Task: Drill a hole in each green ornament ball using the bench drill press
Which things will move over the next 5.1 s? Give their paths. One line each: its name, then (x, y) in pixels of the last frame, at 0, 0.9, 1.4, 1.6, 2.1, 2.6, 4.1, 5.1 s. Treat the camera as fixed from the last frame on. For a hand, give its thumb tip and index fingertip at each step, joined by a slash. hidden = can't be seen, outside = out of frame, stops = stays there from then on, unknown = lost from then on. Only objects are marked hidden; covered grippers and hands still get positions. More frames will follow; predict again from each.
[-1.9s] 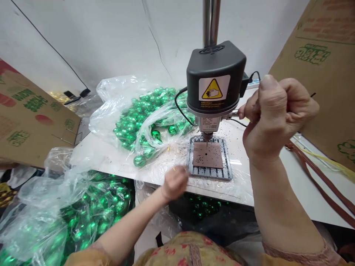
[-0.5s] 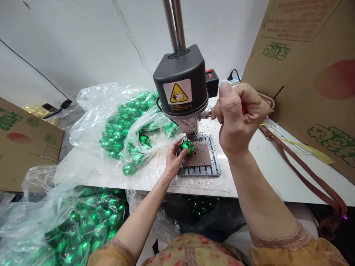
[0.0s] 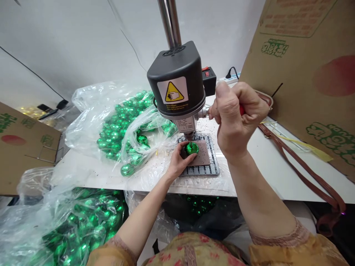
drill press feed lever with red knob: (227, 111) (221, 122) (221, 126) (222, 128) (224, 104) (223, 105) (225, 106) (227, 108)
green ornament ball: (192, 149) (190, 147) (189, 147) (189, 148) (186, 151) (193, 219) hidden hidden
green ornament ball: hidden hidden hidden hidden hidden hidden (180, 146) (193, 150)
left hand: (197, 154)/(190, 143) (199, 155)/(192, 144) (199, 155)/(192, 144) (199, 155)/(192, 144) (197, 154)/(190, 144) (199, 223)/(207, 220) (181, 146)/(175, 142) (199, 155)/(192, 143)
right hand: (218, 82)/(227, 117) (217, 116)/(230, 139) (214, 127)/(229, 146) (213, 133)/(226, 148) (212, 64)/(227, 100) (214, 64)/(227, 99) (218, 66)/(227, 103) (219, 76)/(228, 111)

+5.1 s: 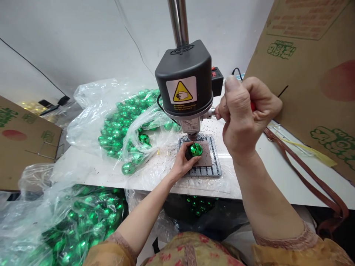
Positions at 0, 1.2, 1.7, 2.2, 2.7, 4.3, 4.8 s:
drill press feed lever with red knob: (236, 109) (227, 126) (226, 128) (232, 107) (228, 109) (234, 113) (235, 113)
green ornament ball: (195, 150) (196, 151) (195, 151) (194, 182) hidden hidden hidden
green ornament ball: (144, 139) (144, 139) (144, 139) (144, 139) (144, 139) (185, 146) (186, 146)
left hand: (201, 155)/(194, 143) (201, 156)/(194, 144) (201, 156)/(194, 144) (203, 193)/(195, 175) (183, 189)/(187, 183) (188, 149)/(182, 141) (192, 152)/(184, 141)
right hand: (231, 76)/(236, 112) (222, 125)/(237, 145) (222, 132)/(234, 150) (227, 70)/(236, 105) (228, 75)/(232, 109) (229, 82)/(235, 116) (230, 83)/(234, 115)

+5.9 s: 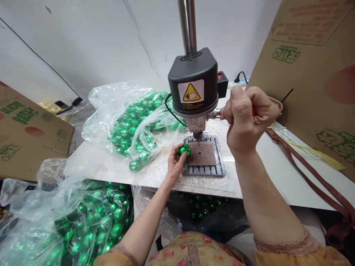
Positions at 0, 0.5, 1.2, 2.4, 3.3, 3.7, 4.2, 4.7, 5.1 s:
drill press feed lever with red knob: (237, 113) (240, 112) (239, 112) (235, 120) (232, 124) (230, 126) (237, 102) stops
green ornament ball: (185, 151) (193, 146) (198, 147) (200, 149) (200, 149) (200, 148) (196, 162) (203, 209) hidden
left hand: (187, 151)/(184, 145) (194, 148)/(188, 142) (199, 151)/(195, 141) (203, 155)/(199, 143) (202, 155)/(199, 143) (202, 156)/(198, 144) (201, 170)/(197, 158) (202, 212)/(208, 203) (166, 132)/(171, 131)
right hand: (234, 88)/(240, 118) (233, 90)/(238, 118) (233, 91)/(238, 119) (231, 105)/(240, 131) (226, 123)/(238, 143) (226, 128)/(237, 148) (229, 68)/(236, 102) (231, 71)/(237, 105) (230, 74)/(235, 106)

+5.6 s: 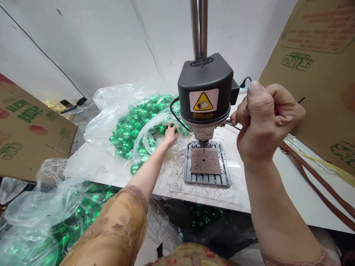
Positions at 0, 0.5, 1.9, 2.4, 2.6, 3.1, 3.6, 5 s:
drill press feed lever with red knob: (254, 116) (254, 118) (256, 120) (256, 121) (256, 120) (255, 122) (251, 135) (253, 120)
green ornament ball: hidden (169, 133) (202, 153) (204, 156) (204, 156) (205, 156) (204, 156) (198, 162)
right hand: (251, 83)/(254, 119) (251, 87)/(254, 120) (253, 90)/(252, 123) (253, 90)/(253, 124) (254, 92)/(252, 123) (251, 98)/(253, 129) (247, 123)/(251, 147) (248, 89)/(254, 122)

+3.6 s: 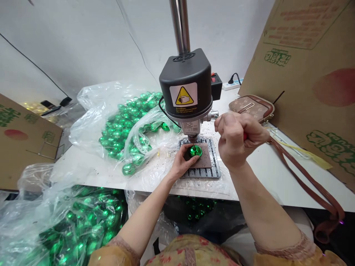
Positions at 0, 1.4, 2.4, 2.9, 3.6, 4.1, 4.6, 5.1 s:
drill press feed lever with red knob: (230, 127) (232, 113) (230, 115) (231, 116) (232, 117) (232, 117) (229, 128) (227, 130)
green ornament ball: (195, 151) (189, 158) hidden hidden hidden hidden hidden hidden
green ornament ball: (165, 127) (165, 127) (165, 128) (170, 141) (192, 149) (195, 151) stops
left hand: (200, 155)/(194, 146) (195, 163)/(188, 155) (167, 131)/(170, 124) (168, 138)/(166, 134) (194, 152)/(189, 144) (200, 158)/(193, 147) stops
right hand: (225, 116)/(232, 139) (224, 84)/(233, 115) (226, 90)/(231, 120) (226, 92)/(233, 122) (228, 93)/(232, 123) (227, 95)/(231, 125) (227, 113)/(233, 137) (224, 126)/(233, 147)

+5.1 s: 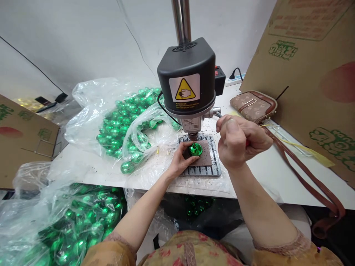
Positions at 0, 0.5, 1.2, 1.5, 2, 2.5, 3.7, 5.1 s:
drill press feed lever with red knob: (231, 127) (230, 128) (238, 111) (238, 112) (238, 114) (237, 116) (236, 117) (239, 112)
green ornament ball: (195, 150) (196, 149) (198, 189) (200, 204) hidden hidden hidden hidden
green ornament ball: hidden hidden hidden hidden hidden (164, 125) (192, 146) (194, 148)
left hand: (200, 156)/(193, 144) (200, 156)/(193, 145) (202, 196)/(201, 186) (201, 212)/(206, 205) (163, 130)/(165, 125) (171, 125)/(171, 121) (195, 152)/(190, 139) (198, 153)/(191, 143)
right hand: (228, 123)/(237, 146) (224, 133)/(234, 150) (235, 80)/(238, 116) (235, 83)/(240, 118) (234, 87)/(239, 121) (234, 92)/(237, 125) (236, 95)/(237, 127) (233, 83)/(235, 120)

